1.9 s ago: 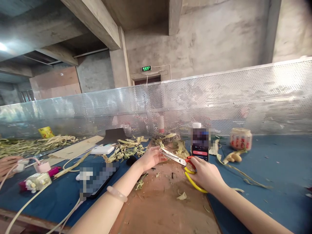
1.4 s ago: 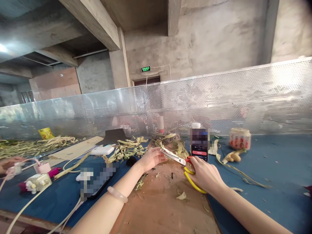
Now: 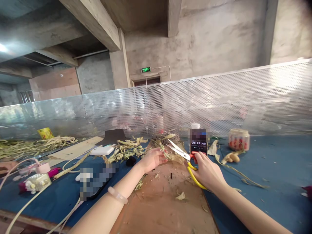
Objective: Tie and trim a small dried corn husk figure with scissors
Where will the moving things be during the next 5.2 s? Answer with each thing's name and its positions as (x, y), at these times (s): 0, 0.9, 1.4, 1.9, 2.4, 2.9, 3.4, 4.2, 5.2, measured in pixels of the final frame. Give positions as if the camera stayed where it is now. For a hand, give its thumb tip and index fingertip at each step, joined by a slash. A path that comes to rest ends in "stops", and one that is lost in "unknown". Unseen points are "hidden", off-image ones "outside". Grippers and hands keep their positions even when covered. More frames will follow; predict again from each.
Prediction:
small dried corn husk figure: (164, 152) (166, 152) (166, 152) (166, 152) (167, 152) (166, 153) (166, 153) (167, 151) (163, 145)
right hand: (190, 164)/(193, 161) (190, 165)/(194, 161) (192, 164)/(196, 160) (190, 165)/(196, 159) (191, 164)/(196, 159) (191, 165)/(195, 158) (192, 164)/(196, 159) (194, 160)/(199, 157) (191, 163)/(194, 161)

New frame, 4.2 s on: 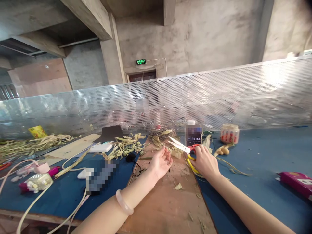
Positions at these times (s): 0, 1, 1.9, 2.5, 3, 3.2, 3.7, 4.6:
scissors with yellow and red handles: (188, 151) (184, 152) (180, 154) stops
small dried corn husk figure: (165, 148) (161, 141) (157, 139) stops
left hand: (165, 147)/(165, 149) (162, 144)/(161, 142) (160, 141)/(157, 139) (162, 143)/(160, 141) (160, 141)/(160, 139) (161, 142)/(161, 140) (163, 143)/(163, 143) (162, 143)/(161, 143)
right hand: (190, 155)/(194, 151) (186, 157)/(190, 155) (182, 160)/(184, 156) (183, 160)/(186, 157) (184, 160)/(187, 155) (185, 159)/(187, 155) (185, 158)/(187, 154) (185, 159)/(188, 157)

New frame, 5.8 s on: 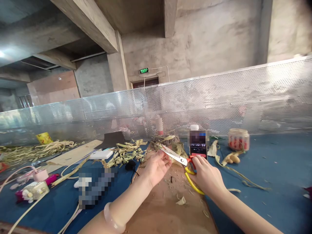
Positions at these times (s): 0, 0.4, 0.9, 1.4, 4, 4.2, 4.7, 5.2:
scissors with yellow and red handles: (185, 162) (187, 161) (191, 160) (190, 160) (194, 157) (192, 157) stops
small dried corn husk figure: (159, 148) (163, 147) (164, 149) (167, 154) (181, 194) (180, 195) (177, 193) (168, 156)
left hand: (164, 150)/(165, 151) (162, 149)/(164, 150) (162, 149)/(164, 147) (168, 153)/(168, 153) (180, 168)/(180, 171) (185, 189)/(180, 184) (180, 193)/(179, 189) (168, 159)/(167, 153)
right hand: (189, 169)/(193, 166) (188, 166)/(193, 165) (188, 163)/(195, 166) (187, 164)/(193, 165) (194, 163)/(198, 162) stops

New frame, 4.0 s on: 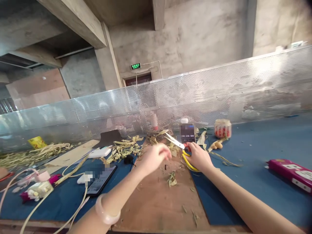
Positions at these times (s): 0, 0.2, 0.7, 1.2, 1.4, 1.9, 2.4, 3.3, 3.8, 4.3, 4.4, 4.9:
scissors with yellow and red handles: (183, 148) (182, 148) (182, 148) (181, 148) (181, 150) (179, 154) stops
small dried corn husk figure: (172, 177) (172, 179) (170, 177) (161, 148) (159, 146) (156, 146) stops
left hand: (171, 157)/(171, 160) (176, 174)/(172, 170) (172, 177)/(171, 175) (161, 150)/(160, 146) (159, 148)/(158, 144) (157, 147)/(156, 145) (158, 148)/(155, 145) stops
right hand: (183, 153)/(187, 151) (183, 152)/(187, 151) (183, 153)/(187, 152) (183, 153)/(186, 152) (183, 155)/(185, 152) (182, 159)/(183, 153) stops

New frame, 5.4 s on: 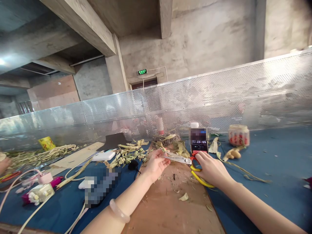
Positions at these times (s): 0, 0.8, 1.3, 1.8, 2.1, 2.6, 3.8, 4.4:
scissors with yellow and red handles: (190, 162) (189, 161) (195, 155) (192, 160) (190, 163) (191, 161) stops
left hand: (168, 158)/(164, 151) (167, 156)/(165, 151) (165, 153)/(164, 150) (161, 150)/(163, 147) stops
right hand: (195, 166)/(195, 161) (195, 166)/(197, 163) (198, 161)/(200, 157) (196, 164)/(197, 159) (195, 166)/(196, 160) (196, 164)/(197, 159) stops

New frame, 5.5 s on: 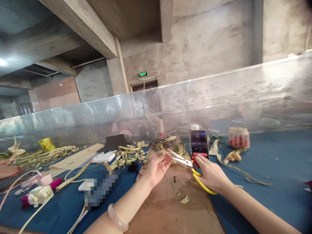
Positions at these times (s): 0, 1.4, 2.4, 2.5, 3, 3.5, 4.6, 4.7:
left hand: (164, 153)/(163, 153) (169, 158)/(167, 155) (167, 155)/(165, 156) (166, 155)/(165, 156) (167, 155)/(167, 155) (166, 154)/(163, 155) (164, 152)/(161, 154) (164, 152)/(161, 154)
right hand: (195, 170)/(196, 168) (192, 170)/(195, 167) (196, 167)/(197, 165) (196, 165)/(198, 163) (196, 165)/(198, 162) (195, 168)/(196, 162) (195, 167)/(199, 162) (195, 167)/(199, 162)

